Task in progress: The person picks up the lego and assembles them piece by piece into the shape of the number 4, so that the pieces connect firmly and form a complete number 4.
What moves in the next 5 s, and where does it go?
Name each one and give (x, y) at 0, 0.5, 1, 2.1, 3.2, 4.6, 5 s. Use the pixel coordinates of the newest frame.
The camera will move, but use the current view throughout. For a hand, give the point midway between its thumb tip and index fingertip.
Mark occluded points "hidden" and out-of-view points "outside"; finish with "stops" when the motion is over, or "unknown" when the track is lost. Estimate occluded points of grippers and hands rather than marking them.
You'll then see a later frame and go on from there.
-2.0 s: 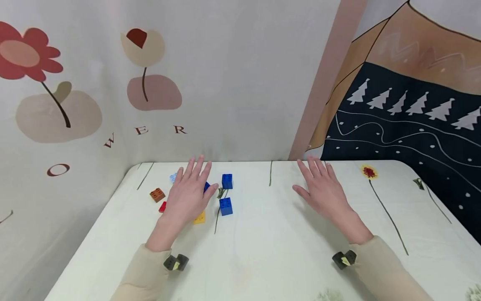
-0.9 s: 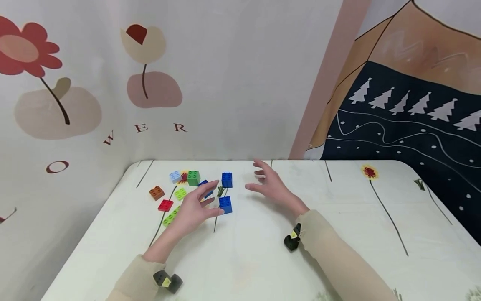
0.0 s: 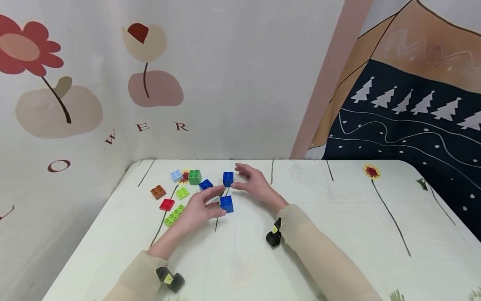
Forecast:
blue square brick: (227, 204) (227, 204) (227, 204) (227, 205) (239, 200) (268, 197) (269, 197)
blue square brick: (228, 179) (228, 179) (229, 179) (250, 189) (269, 203) (268, 209) (268, 209)
left hand: (218, 199) (220, 201) (220, 203) (220, 204) (233, 200) (261, 196) (262, 195)
right hand: (227, 174) (221, 177) (222, 178) (243, 188) (263, 202) stops

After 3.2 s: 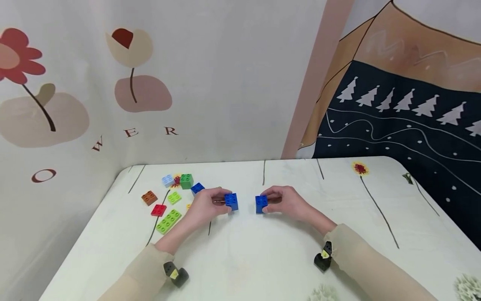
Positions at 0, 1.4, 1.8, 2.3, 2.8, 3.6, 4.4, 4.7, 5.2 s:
blue square brick: (232, 201) (260, 198) stops
left hand: (225, 202) (253, 197) stops

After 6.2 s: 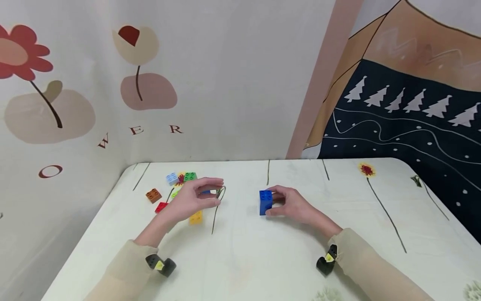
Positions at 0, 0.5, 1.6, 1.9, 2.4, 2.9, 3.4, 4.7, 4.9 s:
long lime green plate: (173, 220) (173, 220) (173, 218) (173, 219) (173, 218) (174, 217) (189, 206) (235, 193) (239, 193)
left hand: (215, 193) (186, 202) (166, 217) (165, 220) (165, 221) (167, 220) (182, 208) (229, 195) (234, 195)

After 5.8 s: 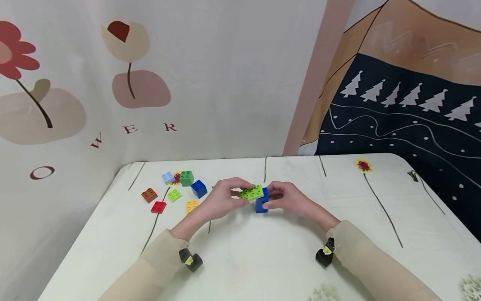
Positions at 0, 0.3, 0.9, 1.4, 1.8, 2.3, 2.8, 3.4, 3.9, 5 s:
left hand: (246, 195) (249, 195) (252, 194) (252, 193) (253, 194) (253, 194) (252, 193) (209, 197) (187, 209) (191, 206)

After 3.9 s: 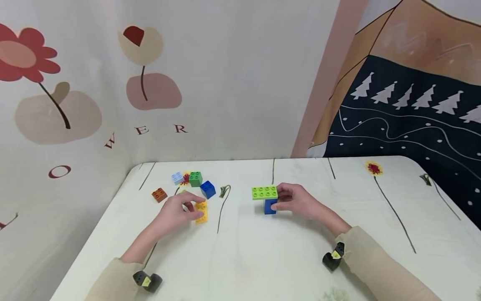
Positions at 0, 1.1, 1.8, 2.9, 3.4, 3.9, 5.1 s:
long yellow plate: (201, 212) (204, 210) (201, 210) (218, 204) (233, 197) (249, 193) (257, 192)
left hand: (196, 209) (200, 207) (198, 212) (215, 205) (228, 199) (244, 193) (253, 195)

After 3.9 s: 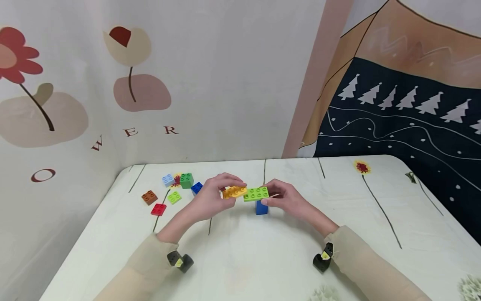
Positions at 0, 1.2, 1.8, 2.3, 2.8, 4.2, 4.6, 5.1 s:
long yellow plate: (234, 192) (244, 193) stops
left hand: (235, 193) (244, 196) (244, 196) (244, 197) (245, 197) (221, 192) (205, 196) (183, 198)

